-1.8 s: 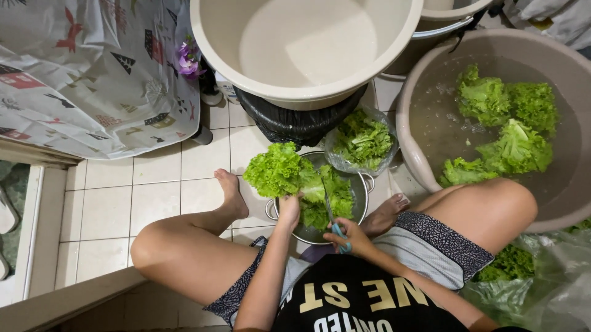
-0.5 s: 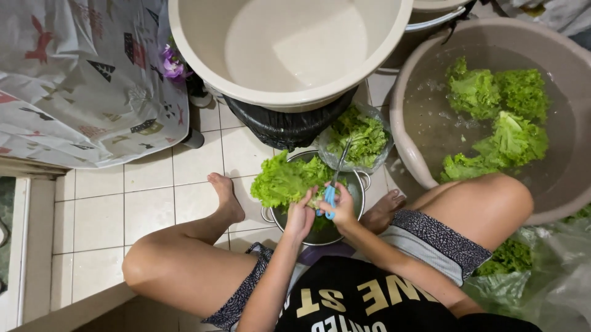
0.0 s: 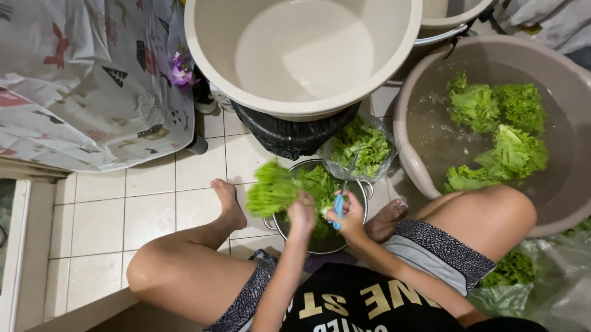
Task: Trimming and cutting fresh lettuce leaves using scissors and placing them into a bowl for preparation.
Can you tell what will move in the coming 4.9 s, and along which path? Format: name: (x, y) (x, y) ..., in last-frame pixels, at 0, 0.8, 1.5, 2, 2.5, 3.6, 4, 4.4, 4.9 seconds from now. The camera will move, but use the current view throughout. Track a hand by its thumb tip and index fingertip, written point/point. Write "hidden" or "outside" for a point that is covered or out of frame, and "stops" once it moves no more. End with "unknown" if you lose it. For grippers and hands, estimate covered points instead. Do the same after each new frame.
blue-handled scissors: (342, 192) (365, 179) (353, 171) (374, 172) (387, 218) (371, 238) (336, 232) (370, 203) (345, 186)
bunch of green lettuce: (274, 190) (293, 188) (302, 198) (286, 192) (235, 184) (235, 179) (257, 185) (246, 180) (285, 188)
left hand: (301, 193)/(303, 191) (312, 219)/(313, 204) (331, 203)/(322, 208) (339, 198)/(322, 215) (292, 206)/(289, 189) (285, 184)/(271, 191) (280, 198)/(273, 205) (281, 209)/(270, 213) (302, 224)/(296, 209)
right hand: (325, 213)/(338, 192) (343, 191)/(357, 176) (333, 198)/(349, 175) (353, 210)/(365, 184) (387, 255)/(377, 206) (363, 263)/(357, 230) (331, 252)/(329, 228) (361, 230)/(361, 199) (334, 220)/(338, 188)

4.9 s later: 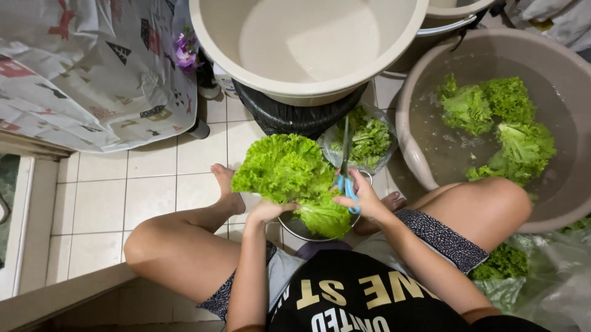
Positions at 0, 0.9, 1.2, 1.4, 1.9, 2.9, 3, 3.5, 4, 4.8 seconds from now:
blue-handled scissors: (344, 172) (326, 215) (329, 218) (333, 212) (325, 221) (320, 220) (320, 219) (338, 210) (365, 171) (377, 179)
bunch of green lettuce: (284, 172) (253, 168) (266, 168) (261, 169) (270, 170) (281, 167) (285, 170) (271, 165) (294, 166) (271, 161)
left hand: (300, 207)/(295, 193) (291, 180)/(278, 184) (292, 188)/(282, 187) (295, 180)/(282, 192) (301, 183)/(295, 192) (298, 187)/(293, 195) (297, 188)/(294, 194) (299, 190)/(296, 189) (311, 193)/(307, 192) (312, 175)/(304, 162)
right hand: (332, 204)/(337, 173) (319, 232)/(322, 218) (320, 229)/(323, 223) (326, 227)/(327, 222) (316, 232)/(320, 231) (314, 218)/(323, 236) (314, 222)/(324, 237) (326, 219)/(330, 218) (336, 185)/(359, 166) (352, 190)/(366, 173)

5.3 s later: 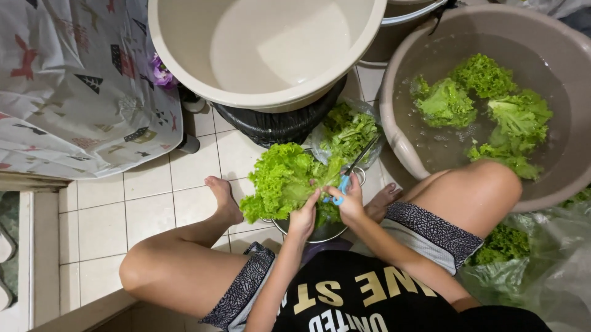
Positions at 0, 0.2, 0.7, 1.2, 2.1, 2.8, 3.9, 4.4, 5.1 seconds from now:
blue-handled scissors: (348, 173) (342, 173) (334, 175) (368, 130) (346, 163) (352, 185) (324, 226) (320, 220) (341, 230)
bunch of green lettuce: (282, 183) (274, 186) (260, 199) (254, 173) (295, 166) (243, 172) (237, 167) (272, 169) (270, 171)
left hand: (322, 180)/(315, 185) (307, 184)/(301, 178) (279, 179)/(274, 175) (292, 195)/(290, 180) (314, 206)/(292, 178) (269, 196)/(272, 183) (269, 189)/(266, 182) (291, 198)/(279, 181) (281, 198)/(268, 178)
right hand: (325, 187)/(343, 173) (319, 186)/(337, 173) (317, 180)/(341, 170) (355, 141)/(373, 126) (322, 190)/(337, 162) (340, 215)/(342, 195) (324, 254)/(319, 225) (315, 239)/(314, 220) (342, 258)/(335, 229)

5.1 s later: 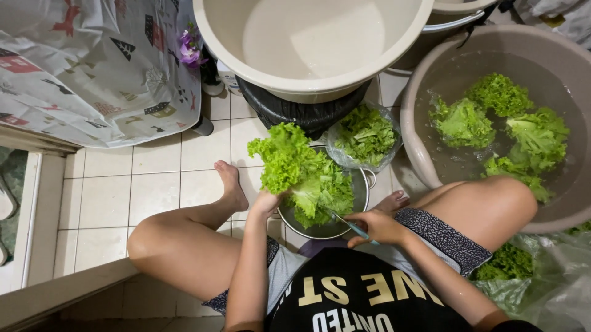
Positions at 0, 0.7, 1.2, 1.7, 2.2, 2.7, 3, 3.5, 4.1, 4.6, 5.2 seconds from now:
blue-handled scissors: (351, 226) (330, 217) (331, 220) (330, 223) (368, 175) (374, 171) (371, 172) (347, 179) (394, 116) (354, 162) (362, 164)
bunch of green lettuce: (286, 160) (289, 161) (293, 161) (293, 159) (315, 176) (292, 162) (282, 162) (268, 165) (282, 160) (307, 164) (299, 164)
left hand: (294, 187)/(283, 166) (310, 191)/(295, 171) (306, 192)/(290, 172) (307, 186)/(292, 184) (308, 214)/(312, 199) (317, 181)/(309, 182) (307, 187)/(303, 182) (300, 175)/(296, 172) (302, 187)/(303, 183) (321, 191)/(309, 180) (304, 178)/(308, 170)
right hand: (349, 253)/(344, 224) (324, 238)/(326, 220) (325, 233)/(329, 236) (321, 239)/(325, 232) (343, 198)/(358, 172) (345, 191)/(361, 170) (342, 189)/(358, 170) (330, 200)/(343, 179) (374, 118)/(399, 106) (332, 179)/(356, 157) (339, 181)/(360, 162)

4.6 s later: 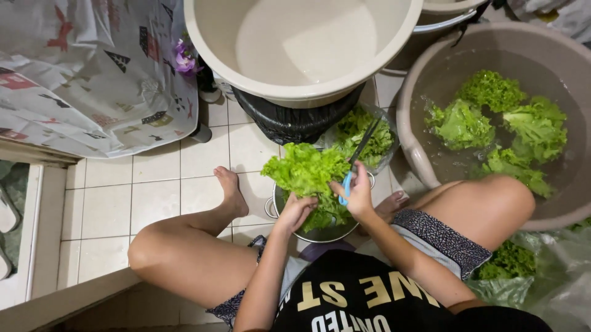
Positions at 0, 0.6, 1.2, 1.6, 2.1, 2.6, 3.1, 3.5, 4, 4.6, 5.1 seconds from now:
blue-handled scissors: (352, 167) (360, 169) (357, 203) (362, 224) (365, 232) (363, 232) (361, 223) (358, 224) (361, 225) (361, 225) (326, 213)
bunch of green lettuce: (305, 170) (297, 170) (250, 173) (246, 167) (242, 162) (234, 163) (230, 163) (236, 162) (236, 163) (232, 169) (269, 174)
left hand: (320, 197)/(308, 186) (303, 184)/(306, 176) (290, 188)/(283, 190) (278, 188)/(271, 183) (273, 190)/(267, 179) (269, 189)/(265, 178) (265, 188)/(259, 172) (268, 191)/(265, 178) (268, 192)/(266, 181) (264, 185)/(259, 174) (299, 194)/(288, 186)
right hand: (330, 184)/(354, 161) (338, 187)/(358, 166) (345, 225)/(350, 191) (366, 253)/(356, 218) (361, 256)/(350, 222) (359, 257)/(349, 224) (365, 254)/(354, 222) (365, 255)/(353, 224) (365, 254)/(354, 224) (358, 254)/(353, 221) (318, 227)/(320, 213)

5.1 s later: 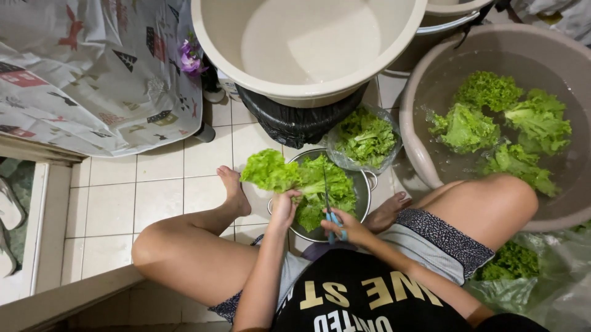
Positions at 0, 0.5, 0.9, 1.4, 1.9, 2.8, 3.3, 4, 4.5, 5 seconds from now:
blue-handled scissors: (329, 211) (325, 219) (324, 220) (325, 217) (367, 175) (379, 212) (375, 222) (328, 211) (326, 217) (332, 217)
bunch of green lettuce: (272, 172) (282, 173) (292, 171) (299, 167) (323, 185) (259, 179) (261, 178) (271, 183) (283, 184) (286, 183)
left hand: (302, 193)/(290, 185) (306, 197)/(294, 189) (313, 193)/(294, 188) (313, 188)/(296, 178) (319, 210)/(312, 191) (297, 188)/(291, 179) (296, 192)/(292, 181) (302, 186)/(295, 185) (315, 196)/(307, 194) (312, 200)/(308, 195)
right hand: (321, 225)/(322, 211) (318, 235)/(320, 230) (319, 230)/(321, 234) (318, 229)/(324, 231) (347, 189)/(359, 172) (372, 235)/(366, 204) (375, 247)/(364, 219) (325, 226)/(325, 215) (320, 227)/(322, 232) (326, 231)/(327, 224)

